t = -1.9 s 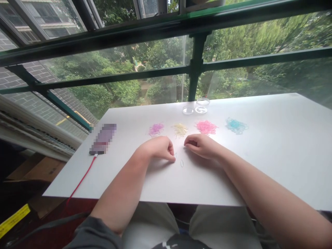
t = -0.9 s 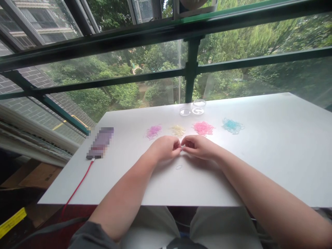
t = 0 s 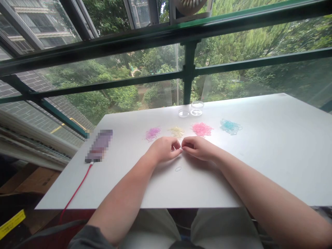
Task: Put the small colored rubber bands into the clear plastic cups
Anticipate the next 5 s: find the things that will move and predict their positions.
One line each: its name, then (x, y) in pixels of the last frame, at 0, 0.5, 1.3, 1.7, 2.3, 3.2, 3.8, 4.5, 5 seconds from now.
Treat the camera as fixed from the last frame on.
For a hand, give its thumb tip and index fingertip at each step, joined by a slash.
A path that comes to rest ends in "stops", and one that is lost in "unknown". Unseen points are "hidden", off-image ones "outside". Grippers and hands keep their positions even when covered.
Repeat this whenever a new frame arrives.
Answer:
small teal rubber band: (182, 149) (181, 147) (182, 147) (182, 145) (181, 141) (177, 140) (179, 139) (180, 139) (183, 143)
left hand: (181, 151)/(179, 150) (179, 149)/(180, 149) (179, 149)/(179, 150) (180, 148)/(180, 150) (179, 142)/(177, 144) (173, 137)/(172, 140) (175, 138)/(174, 140) (177, 138)/(176, 140) (181, 143)/(180, 143)
right hand: (186, 149)/(185, 151) (185, 150)/(185, 151) (185, 149)/(186, 149) (188, 145)/(185, 147) (186, 145)/(184, 147) (185, 144)/(184, 145) (186, 141)/(186, 143) stops

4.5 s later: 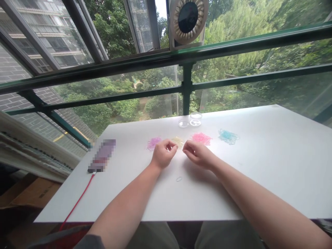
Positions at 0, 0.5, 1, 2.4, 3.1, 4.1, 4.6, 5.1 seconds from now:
small teal rubber band: (180, 149) (183, 152) (184, 154) (185, 155) (188, 150) (185, 155) (186, 151) (184, 149)
left hand: (177, 148)/(176, 149) (181, 153)/(180, 153) (181, 154)/(178, 154) (183, 155)/(182, 158) (184, 158)/(183, 159) (183, 160)/(182, 162) (182, 157)/(179, 160) (180, 151)/(179, 153)
right hand: (186, 152)/(187, 153) (187, 153)/(188, 154) (188, 154)/(190, 154) (187, 157)/(189, 159) (192, 146)/(193, 148) (189, 151)/(189, 152) (191, 147)/(191, 148) (190, 148)/(190, 150)

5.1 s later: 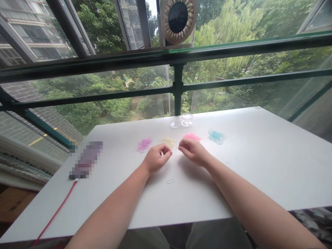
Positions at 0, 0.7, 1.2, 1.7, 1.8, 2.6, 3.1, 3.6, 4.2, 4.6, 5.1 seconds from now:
small teal rubber band: (175, 150) (190, 138) (216, 134) hidden hidden hidden hidden hidden hidden hidden hidden
small teal rubber band: (170, 181) (170, 181) (170, 181) (170, 181) (170, 181) (172, 158) (172, 158) (173, 158) (174, 157) (173, 160) (171, 161)
left hand: (171, 153)/(171, 154) (171, 156)/(170, 158) (167, 157)/(167, 158) (160, 156)/(161, 158) (160, 157)/(161, 159) (171, 160)/(171, 165) (172, 162)/(172, 162) (171, 160)/(171, 162) (172, 160)/(171, 161) (171, 162)/(169, 162) (166, 162)/(163, 161)
right hand: (181, 149)/(181, 151) (194, 138)/(194, 140) (220, 134)/(215, 132) (181, 152)/(179, 153) (173, 164)/(171, 166) (176, 160)/(176, 163) (177, 159)/(174, 159) (177, 158)/(175, 159) (178, 155)/(181, 156) (177, 159)/(181, 163) (177, 163)/(184, 165)

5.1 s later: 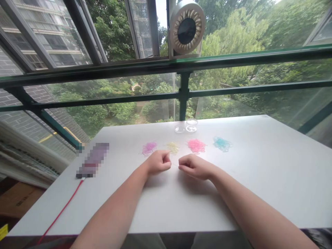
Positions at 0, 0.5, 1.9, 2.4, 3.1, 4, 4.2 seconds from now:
left hand: (169, 167)/(167, 166) (174, 173)/(172, 173) (176, 171)/(175, 170) (177, 171)/(175, 171) (177, 165)/(174, 166) stops
right hand: (181, 168)/(188, 171) (182, 163)/(187, 168) (184, 167)/(183, 169) (187, 167)/(184, 168) (184, 162)/(184, 163) (185, 166)/(184, 166) (185, 167)/(184, 166)

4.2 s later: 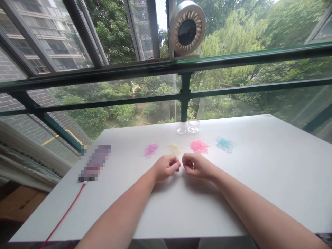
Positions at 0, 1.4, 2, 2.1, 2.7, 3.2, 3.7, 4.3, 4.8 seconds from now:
small teal rubber band: (182, 166) (183, 165) (181, 167) (181, 167) (180, 166) (182, 161) (182, 164) (182, 165) (186, 159)
right hand: (188, 169)/(187, 168) (190, 164)/(190, 164) (184, 171)/(187, 172) (185, 169)/(188, 172) (185, 166)/(187, 168) (188, 162)/(190, 165) (187, 164)/(190, 168) (186, 165)/(189, 170) (193, 155)/(197, 160)

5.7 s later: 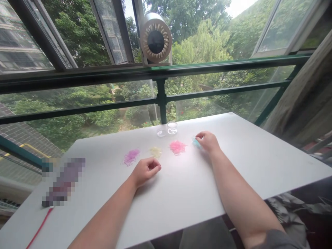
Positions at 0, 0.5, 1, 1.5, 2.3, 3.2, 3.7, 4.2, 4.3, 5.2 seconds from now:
clear plastic cup: (172, 128) (172, 128) (172, 128) (173, 125) (152, 178) stops
bunch of yellow rubber bands: (155, 152) (155, 152) (155, 152) (155, 152) (155, 152) (159, 160) (161, 164) (166, 164) stops
left hand: (160, 168)/(159, 170) (164, 151)/(163, 151) (173, 126)/(170, 122) (176, 127)/(172, 120) (152, 192)/(156, 166) (148, 194)/(154, 170) stops
right hand: (197, 139)/(195, 139) (203, 137)/(198, 135) (209, 131)/(208, 132) (210, 130)/(210, 132) (161, 168)/(158, 152) (156, 158)/(157, 159) (164, 164)/(160, 160) (171, 164)/(168, 162) (171, 163)/(168, 163) (172, 157)/(169, 159)

